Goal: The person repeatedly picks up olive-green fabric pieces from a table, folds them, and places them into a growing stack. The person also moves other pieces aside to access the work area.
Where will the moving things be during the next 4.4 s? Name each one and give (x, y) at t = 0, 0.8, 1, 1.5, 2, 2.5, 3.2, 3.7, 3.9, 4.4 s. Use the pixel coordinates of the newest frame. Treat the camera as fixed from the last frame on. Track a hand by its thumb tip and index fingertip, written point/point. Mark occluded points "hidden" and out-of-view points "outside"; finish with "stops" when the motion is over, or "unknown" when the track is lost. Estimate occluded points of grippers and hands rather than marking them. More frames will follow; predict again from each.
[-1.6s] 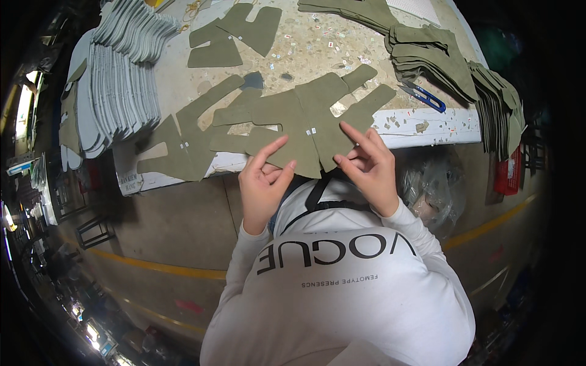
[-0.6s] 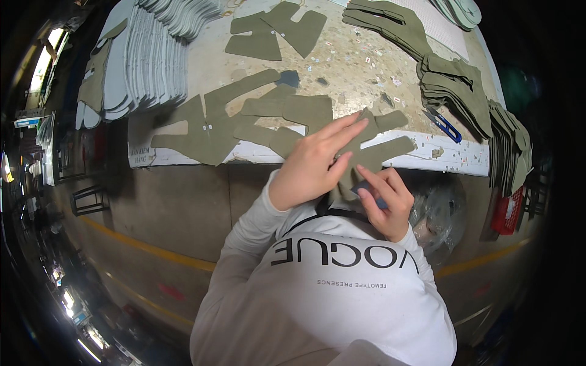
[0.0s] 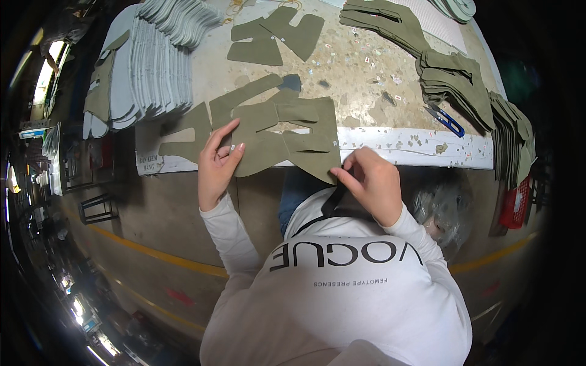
olive-green two-pronged fabric piece: (318, 139) (319, 139) (314, 139) (403, 117) (331, 124) (370, 111) (298, 132) (333, 137) (340, 124) (387, 121)
olive-green two-pronged fabric piece: (255, 139) (254, 139) (254, 141) (258, 142) (256, 153) (261, 142) (276, 118) (257, 146) (256, 152) (254, 142)
left hand: (241, 145)/(236, 121) (241, 153)/(239, 130) (241, 152)/(239, 130) (238, 154)/(233, 135) (236, 160)/(235, 145) (248, 157)/(246, 134) (290, 147)/(283, 116) (240, 155)/(236, 134) (243, 159)/(238, 139) (237, 154)/(229, 130)
right hand: (339, 172)/(349, 168) (338, 170)/(346, 165) (332, 151)/(331, 122) (420, 127)/(405, 66) (351, 134)/(332, 93) (389, 117)/(373, 82) (305, 140)/(285, 110) (359, 143)/(321, 94) (384, 135)/(351, 85) (406, 126)/(399, 101)

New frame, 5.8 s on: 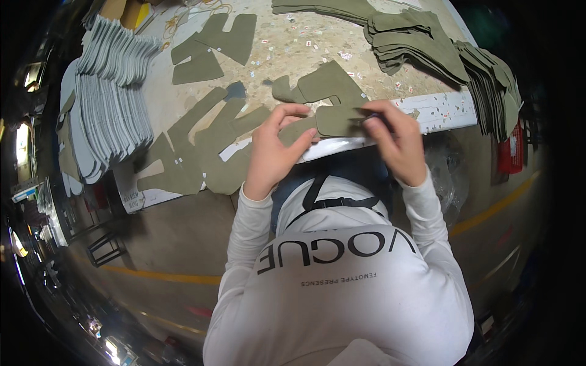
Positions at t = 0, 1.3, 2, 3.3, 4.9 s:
olive-green two-pronged fabric piece: (344, 102) (343, 100) (341, 101) (245, 140) hidden
olive-green two-pronged fabric piece: (218, 154) (218, 154) (222, 159) (233, 140) hidden
olive-green long-pronged fabric piece: (185, 146) (185, 146) (185, 146) (185, 146) (263, 105)
left hand: (313, 133)/(306, 114) (289, 134)/(277, 110) (216, 172)/(202, 172) (244, 160)/(209, 125) (255, 130)/(224, 84)
right hand: (367, 120)/(370, 110) (357, 105)/(365, 106) (349, 95)/(361, 82) (251, 154)/(234, 125) (343, 114)/(295, 107)

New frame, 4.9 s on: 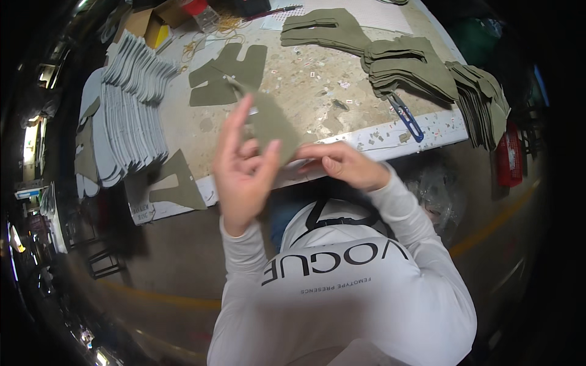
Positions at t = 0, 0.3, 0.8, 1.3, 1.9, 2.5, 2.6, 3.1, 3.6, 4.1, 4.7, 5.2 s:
olive-green long-pronged fabric piece: (272, 128) (308, 125) (305, 136) (304, 137) (309, 148) (307, 149) (307, 149) (307, 148) (308, 140) (308, 140) (304, 135) (303, 136)
olive-green short-pronged fabric piece: (184, 181) (184, 181) (184, 181) (184, 166) (242, 132) (242, 132) (242, 132) (242, 132) (242, 132) (265, 137) (270, 146) (271, 145)
left hand: (265, 149)/(240, 107) (305, 158)/(286, 113) (291, 170)/(274, 139) (195, 181)/(189, 173) (327, 107)/(328, 99) (319, 107)/(322, 102) (320, 107)/(323, 102) (320, 109)/(321, 104) (276, 163)/(272, 142) (308, 183)/(299, 152) (306, 186)/(310, 176) (286, 190)/(289, 176)
right hand: (340, 135)/(300, 130) (359, 84)/(304, 88) (388, 76)/(355, 66) (369, 110)/(369, 96) (342, 92)/(339, 94) (336, 90)/(332, 96) (334, 89)/(331, 94) (329, 87)/(327, 99) (370, 115)/(370, 102) (336, 118)/(343, 109) (325, 138)/(321, 117) (317, 187)/(298, 162)

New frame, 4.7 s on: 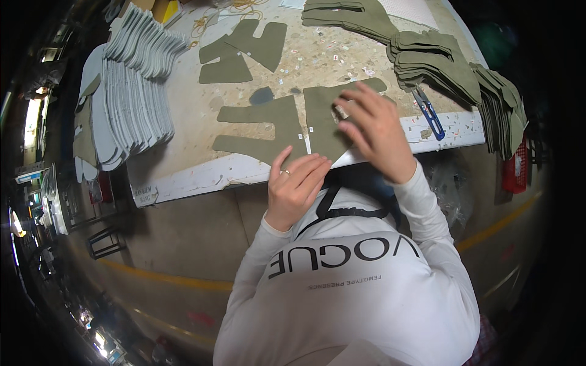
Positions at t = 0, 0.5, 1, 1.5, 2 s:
olive-green notched fabric piece: (228, 66) (228, 66) (228, 66) (228, 64) (199, 63)
olive-green notched fabric piece: (258, 46) (258, 46) (258, 46) (258, 46) (296, 16)
left hand: (321, 174)/(327, 164) (299, 177)/(305, 162) (291, 151)/(277, 113) (218, 74)/(197, 83) (182, 67)/(168, 52)
right hand: (345, 126)/(342, 103) (332, 176)/(315, 149) (322, 173)/(310, 137) (289, 34)/(295, 16) outside

